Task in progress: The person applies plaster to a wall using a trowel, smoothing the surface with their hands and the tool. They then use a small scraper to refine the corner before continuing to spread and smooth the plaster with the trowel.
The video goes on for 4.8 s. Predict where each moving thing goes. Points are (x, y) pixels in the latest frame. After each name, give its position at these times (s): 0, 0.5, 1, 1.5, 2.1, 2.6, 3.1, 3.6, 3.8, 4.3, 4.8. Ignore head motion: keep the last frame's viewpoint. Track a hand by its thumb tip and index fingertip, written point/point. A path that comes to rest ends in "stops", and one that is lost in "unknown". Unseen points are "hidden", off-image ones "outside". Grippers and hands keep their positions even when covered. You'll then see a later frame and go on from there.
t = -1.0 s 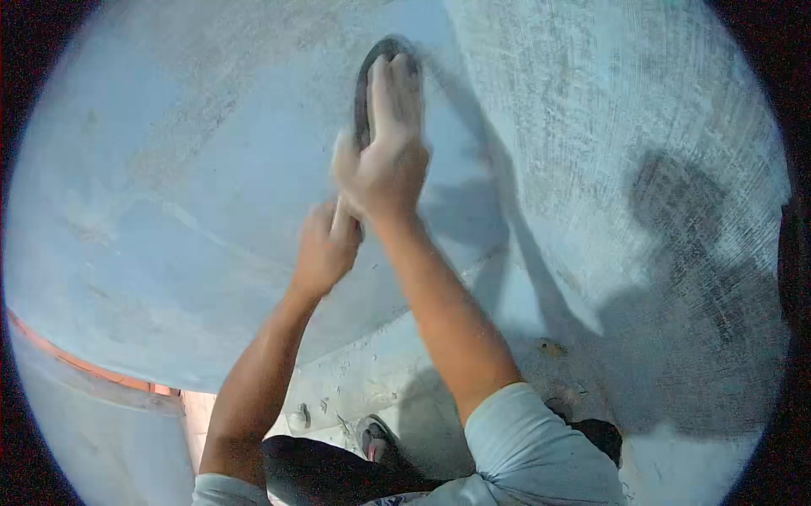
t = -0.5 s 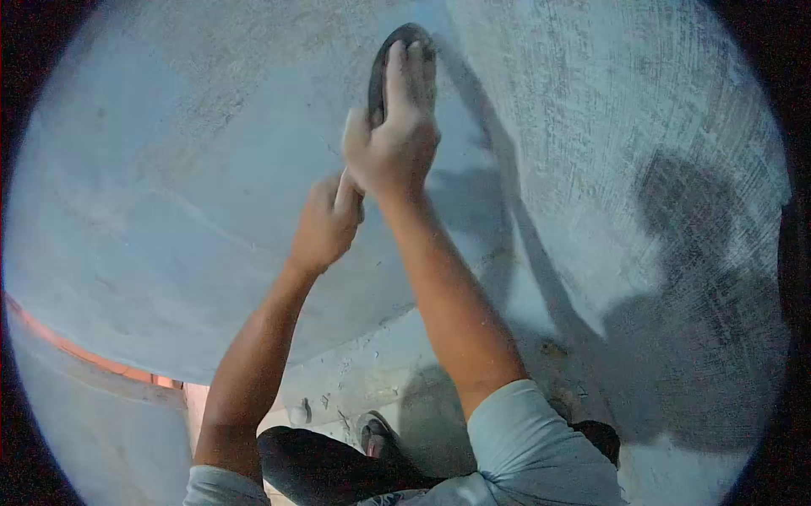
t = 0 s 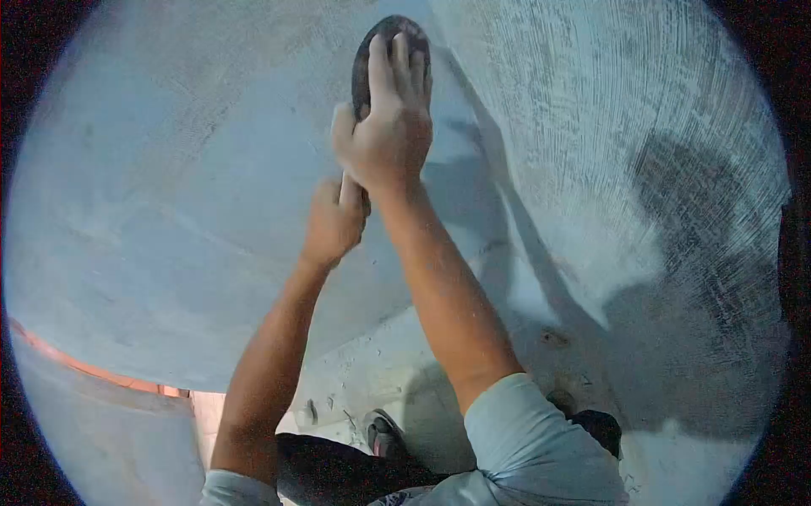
dark oval-bladed trowel: (373, 96) (357, 64) (368, 67) (374, 68) (332, 125) (347, 122) (305, 178) (336, 155) (344, 135) (359, 127) (364, 138)
left hand: (353, 172)/(360, 208) (338, 142)/(340, 185) (337, 148)/(337, 175) (339, 147)/(340, 180) (325, 209)/(327, 234) (336, 201)/(346, 227) (309, 248)/(320, 273) (338, 231)/(350, 239) (338, 212)/(345, 226) (354, 207)/(360, 217) (353, 212)/(358, 227)
right hand: (356, 100)/(388, 38) (329, 61)/(367, 10) (353, 49)/(382, 11) (356, 46)/(386, 10) (313, 122)/(334, 77) (331, 116)/(348, 76) (288, 184)/(299, 136) (322, 161)/(332, 114) (329, 137)/(343, 92) (343, 128)/(354, 85) (349, 135)/(361, 95)

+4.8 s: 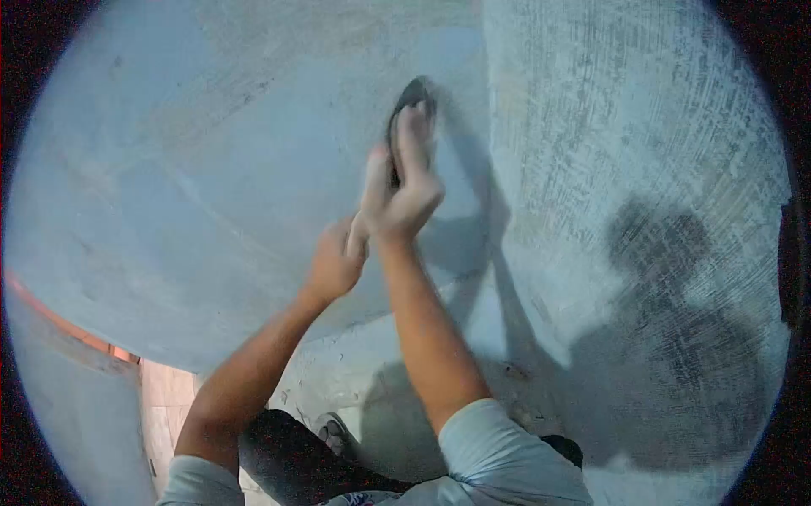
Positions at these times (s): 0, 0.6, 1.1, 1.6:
dark oval-bladed trowel: (395, 152) (439, 111) (431, 81) (438, 80)
left hand: (364, 220)/(363, 234) (401, 174)/(394, 194) (395, 144)/(389, 176) (390, 152)/(384, 186)
right hand: (387, 147)/(408, 112) (430, 97)/(455, 72) (415, 69)/(436, 39) (428, 61)/(448, 36)

